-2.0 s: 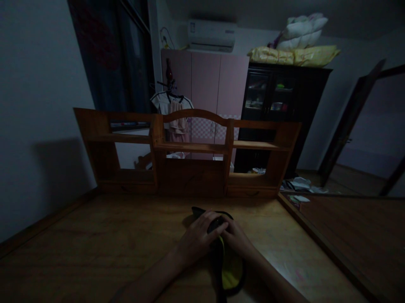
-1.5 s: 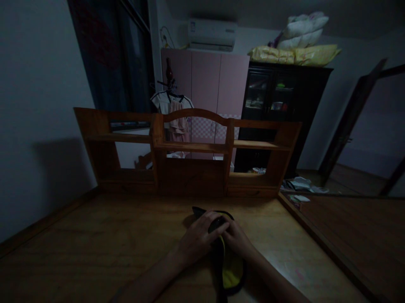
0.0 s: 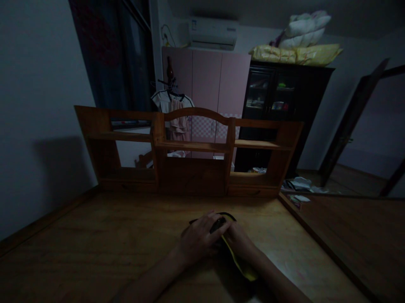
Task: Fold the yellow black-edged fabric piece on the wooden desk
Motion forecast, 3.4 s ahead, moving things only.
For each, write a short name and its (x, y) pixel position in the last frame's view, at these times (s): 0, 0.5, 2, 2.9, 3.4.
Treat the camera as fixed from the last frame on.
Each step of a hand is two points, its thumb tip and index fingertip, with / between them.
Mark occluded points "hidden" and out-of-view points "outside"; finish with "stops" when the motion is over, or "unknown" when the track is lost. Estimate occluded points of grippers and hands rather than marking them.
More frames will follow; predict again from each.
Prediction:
right hand: (220, 229)/(214, 222) (218, 230)/(216, 213) (218, 230)/(214, 216) (221, 225)/(218, 226) (221, 225)/(216, 218)

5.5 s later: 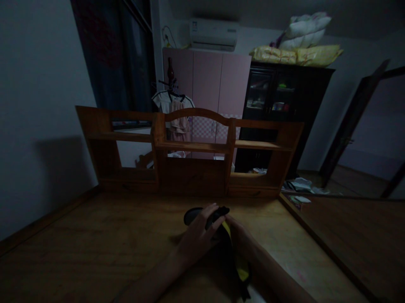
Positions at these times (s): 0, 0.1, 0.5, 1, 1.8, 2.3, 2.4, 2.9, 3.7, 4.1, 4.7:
left hand: (219, 234)/(224, 217) (220, 235)/(225, 215) (220, 238)/(222, 208) (221, 241)/(216, 205) (217, 231)/(216, 204) (215, 229)/(213, 201) (216, 231)/(214, 202) (216, 240)/(226, 215) (212, 236)/(229, 219) (215, 231)/(228, 223) (212, 231)/(226, 221)
right hand: (222, 217)/(214, 217) (224, 215)/(214, 216) (225, 213)/(214, 214) (225, 212)/(217, 214) (225, 212)/(216, 214) (223, 218)/(217, 213) (223, 217)/(217, 215) (220, 222)/(217, 221) (223, 223)/(220, 211) (218, 224)/(215, 217) (223, 223)/(219, 219)

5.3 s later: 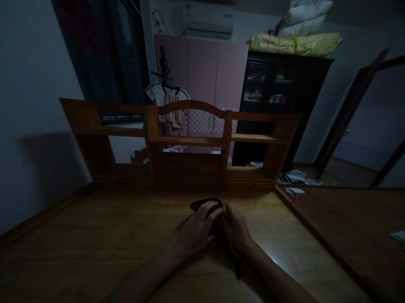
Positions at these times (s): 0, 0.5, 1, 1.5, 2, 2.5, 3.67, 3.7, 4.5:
left hand: (210, 232)/(222, 210) (211, 236)/(222, 210) (210, 233)/(222, 211) (210, 226)/(221, 211) (206, 220)/(222, 213) (214, 227)/(227, 221) stops

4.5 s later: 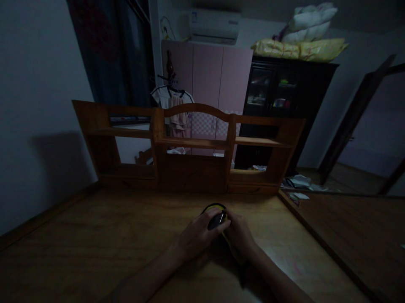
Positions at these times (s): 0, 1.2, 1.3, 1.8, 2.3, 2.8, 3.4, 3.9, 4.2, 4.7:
left hand: (215, 229)/(230, 223) (218, 237)/(224, 213) (217, 237)/(224, 214) (217, 238)/(224, 215) (215, 238)/(225, 211) (214, 237)/(226, 213) (217, 233)/(222, 212) (216, 232)/(222, 210) (214, 236)/(223, 212) (213, 236)/(224, 212)

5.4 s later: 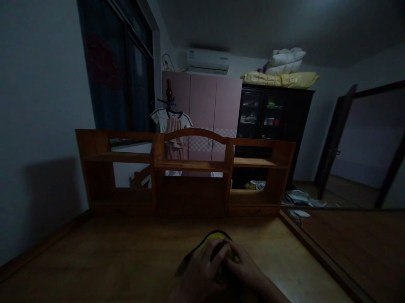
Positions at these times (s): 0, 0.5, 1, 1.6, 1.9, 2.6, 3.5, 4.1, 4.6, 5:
yellow cloth with black edging: (230, 268) (233, 272) (229, 274) (233, 277) (234, 279) (234, 281) stops
left hand: (221, 279)/(229, 246) (220, 280)/(228, 245) (222, 282)/(228, 245) (220, 286)/(230, 251) (222, 286)/(230, 250) (224, 284)/(230, 249) (225, 288)/(230, 249) (223, 282)/(228, 247) (221, 271)/(226, 246) (217, 264)/(228, 248)

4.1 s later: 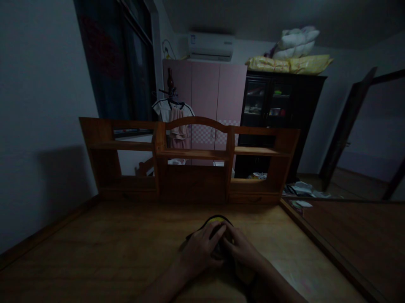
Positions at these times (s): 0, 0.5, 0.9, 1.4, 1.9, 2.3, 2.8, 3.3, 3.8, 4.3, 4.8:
black computer mouse: (216, 237) (215, 233) (215, 234) (216, 233) (215, 232) (215, 232) (213, 228) (212, 230) (215, 233) (216, 236) (217, 237)
left hand: (222, 258)/(227, 228) (220, 248)/(225, 226) (216, 242)/(226, 228) (215, 239)/(226, 225) (218, 243)/(225, 224) (218, 246)/(224, 223) (214, 243)/(220, 217) (217, 247)/(222, 221) (219, 251)/(225, 226) (219, 242)/(228, 231) (219, 242)/(227, 231)
right hand: (222, 238)/(217, 225) (220, 231)/(216, 227) (219, 235)/(216, 225) (223, 239)/(217, 223) (225, 237)/(218, 222) (226, 241)/(219, 219) (223, 234)/(220, 214) (227, 224)/(220, 211) (222, 232)/(218, 218) (221, 235)/(219, 220) (221, 238)/(218, 220)

